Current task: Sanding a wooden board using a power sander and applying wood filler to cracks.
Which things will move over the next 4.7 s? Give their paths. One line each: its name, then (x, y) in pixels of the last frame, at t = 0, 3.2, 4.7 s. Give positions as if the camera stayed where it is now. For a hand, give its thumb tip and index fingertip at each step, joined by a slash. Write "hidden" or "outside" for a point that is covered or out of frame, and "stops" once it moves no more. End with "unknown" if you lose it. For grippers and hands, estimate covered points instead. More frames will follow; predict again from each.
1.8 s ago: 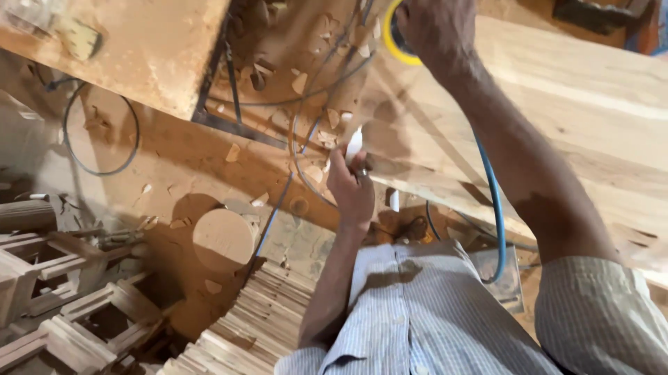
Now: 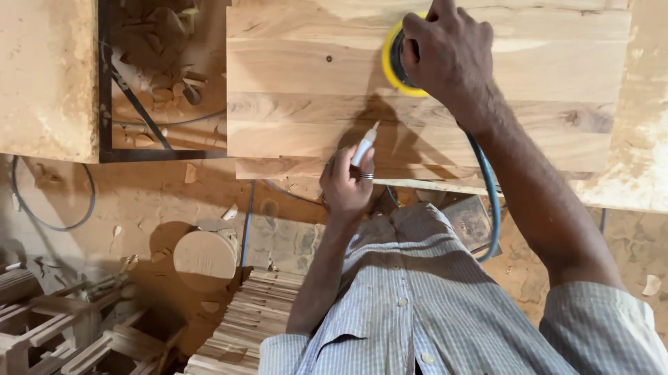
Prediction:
yellow and black power sander: (413, 56) (507, 113) (597, 120)
small white glue bottle: (364, 146) (325, 173) outside
left hand: (371, 151)/(360, 147) (330, 178)/(319, 173) outside
right hand: (415, 32)/(418, 31) (539, 102)/(548, 96) (584, 117)/(644, 101)

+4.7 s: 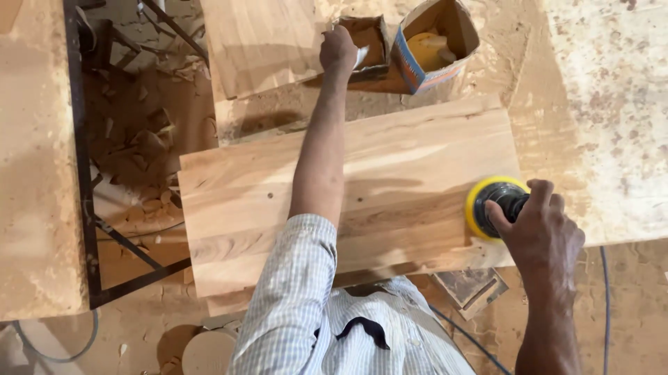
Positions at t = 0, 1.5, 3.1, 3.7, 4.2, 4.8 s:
yellow and black power sander: (501, 207) (619, 360) hidden (370, 133) (265, 145) (243, 177)
wooden board with knots and cracks: (353, 196) (405, 204) (365, 206) (361, 209) (341, 220) (341, 220)
left hand: (344, 37)/(343, 40) (410, 263)/(398, 254) (234, 232)/(211, 246) (240, 229)/(219, 240) (237, 234)/(215, 225) (239, 127)/(241, 129)
right hand: (488, 207)/(535, 185) (597, 369)/outside unknown

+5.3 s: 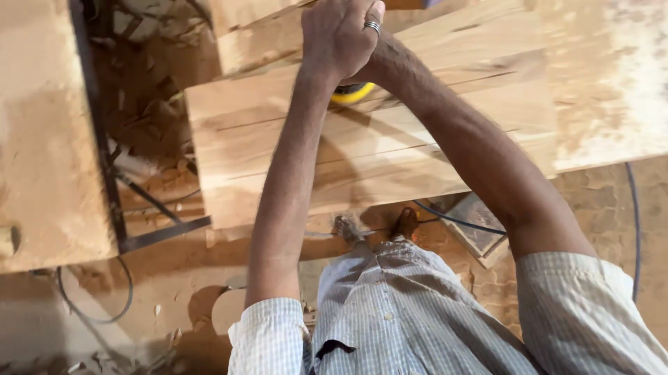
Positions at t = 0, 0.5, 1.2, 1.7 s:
yellow and black power sander: (352, 79) (514, 59) (364, 85) (241, 125)
right hand: (345, 59)/(346, 29) (436, 39)/(442, 5) (325, 45)/(313, 33) (213, 104)/(212, 91)

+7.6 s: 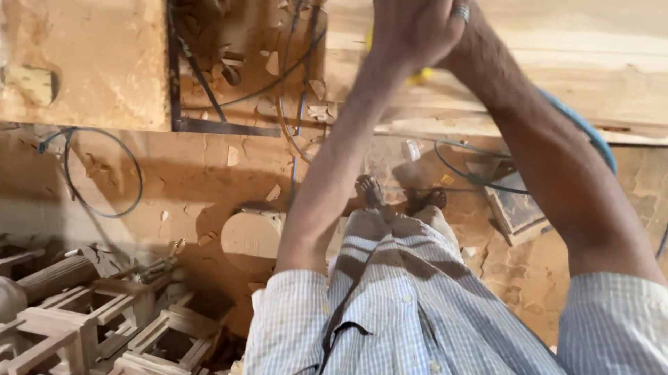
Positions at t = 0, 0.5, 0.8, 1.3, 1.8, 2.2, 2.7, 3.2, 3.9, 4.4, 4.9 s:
yellow and black power sander: (405, 54) (460, 64) (496, 68) (576, 52) (575, 83) (566, 53) (549, 48) (551, 39) (448, 74) (383, 96) (327, 98)
right hand: (404, 3)/outside (440, 18)/(455, 29) (477, 33)/(499, 27) (544, 42)/(565, 31) (572, 74)/(588, 63) (563, 53)/(577, 38) (547, 39)/(559, 27) (515, 27)/(525, 27) (437, 51)/(454, 29) (361, 82)/(375, 60) (381, 96)/(393, 81)

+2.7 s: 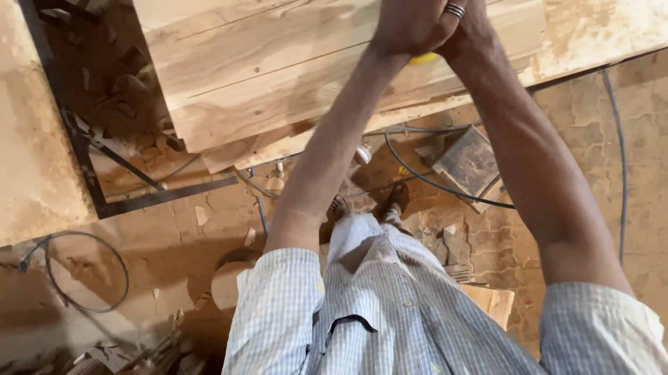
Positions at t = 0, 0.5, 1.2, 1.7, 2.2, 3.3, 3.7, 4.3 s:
yellow and black power sander: (424, 44) (411, 39) (332, 92) (281, 126) (236, 138) (517, 42) (292, 117) (521, 67)
left hand: outside/(450, 9) (444, 31)/(443, 33) (372, 54)/(380, 54) (274, 82)/(294, 72) (203, 99)/(233, 85) (511, 62)/(518, 34) outside outside
right hand: (412, 38)/(420, 26) (384, 34)/(395, 31) (322, 73)/(330, 50) (263, 117)/(269, 94) (293, 122)/(301, 105) (509, 15)/(521, 3) (258, 115)/(255, 95) (523, 48)/(542, 48)

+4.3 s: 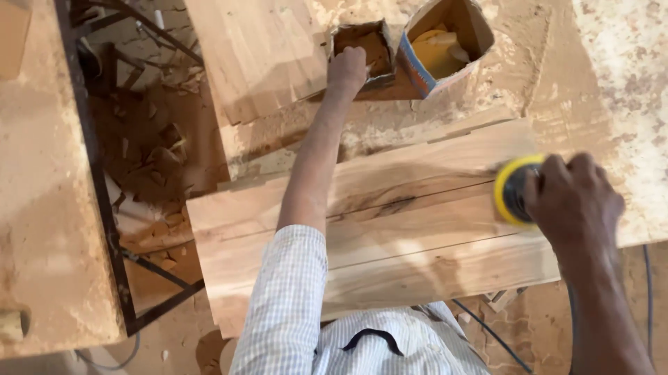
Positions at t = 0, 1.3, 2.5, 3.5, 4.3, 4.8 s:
yellow and black power sander: (524, 191) (526, 239) (495, 95) (474, 163) (393, 180) (328, 186)
small white glue bottle: (367, 70) (469, 137) (406, 160) (348, 209) (335, 214) (306, 241)
left hand: (365, 66)/(360, 61) (475, 142)/(472, 126) (411, 162)/(401, 158) (356, 208)/(342, 207) (344, 216)/(331, 216) (312, 244)/(297, 243)
right hand: (525, 175)/(543, 174) (515, 238)/(526, 225) (515, 84)/(519, 85) (482, 144)/(489, 136) (387, 159)/(399, 149) (322, 159)/(322, 159)

